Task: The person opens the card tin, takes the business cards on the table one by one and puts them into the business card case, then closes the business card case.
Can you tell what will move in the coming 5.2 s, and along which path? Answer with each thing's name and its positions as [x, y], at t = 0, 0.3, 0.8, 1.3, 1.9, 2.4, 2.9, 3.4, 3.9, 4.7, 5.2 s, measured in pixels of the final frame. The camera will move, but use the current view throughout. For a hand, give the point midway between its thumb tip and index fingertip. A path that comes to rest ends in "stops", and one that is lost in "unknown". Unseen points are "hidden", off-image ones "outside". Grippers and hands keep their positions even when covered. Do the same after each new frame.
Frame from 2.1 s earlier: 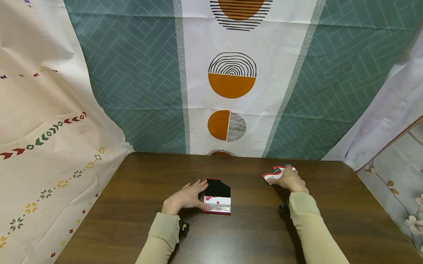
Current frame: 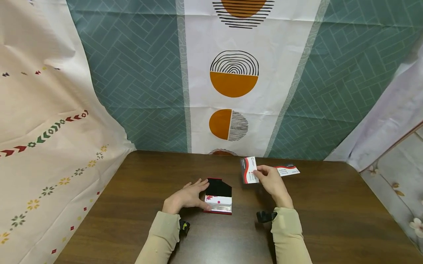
white business card with red stripe: [249, 170] [236, 178] [222, 187] [218, 194] [217, 200] stops
right hand: [252, 172] [238, 177] [227, 183] [220, 189] [219, 195] [219, 199] [218, 201] [223, 189] [261, 168] [291, 171] [292, 173]

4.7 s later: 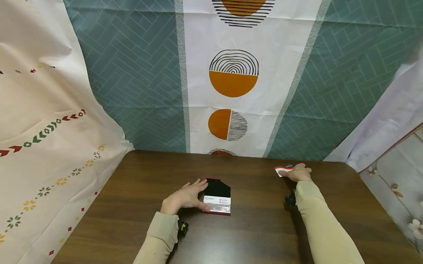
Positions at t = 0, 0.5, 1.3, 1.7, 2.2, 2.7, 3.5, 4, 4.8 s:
white business card with red stripe: [286, 170] [287, 172] [286, 172] [282, 168] [270, 168] [242, 172] [221, 191] [215, 196] [213, 201]
right hand: [290, 172] [291, 173] [292, 172] [283, 169] [272, 169] [244, 173] [218, 183] [212, 188] [212, 199]

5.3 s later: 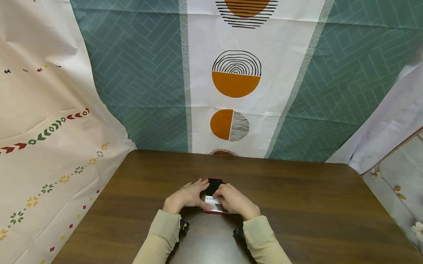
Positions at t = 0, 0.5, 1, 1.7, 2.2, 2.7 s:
left hand: [209, 196] [211, 193] [212, 194] [213, 194] [212, 201] [211, 205]
right hand: [214, 199] [223, 199] [227, 204] [226, 199] [223, 204] [222, 203]

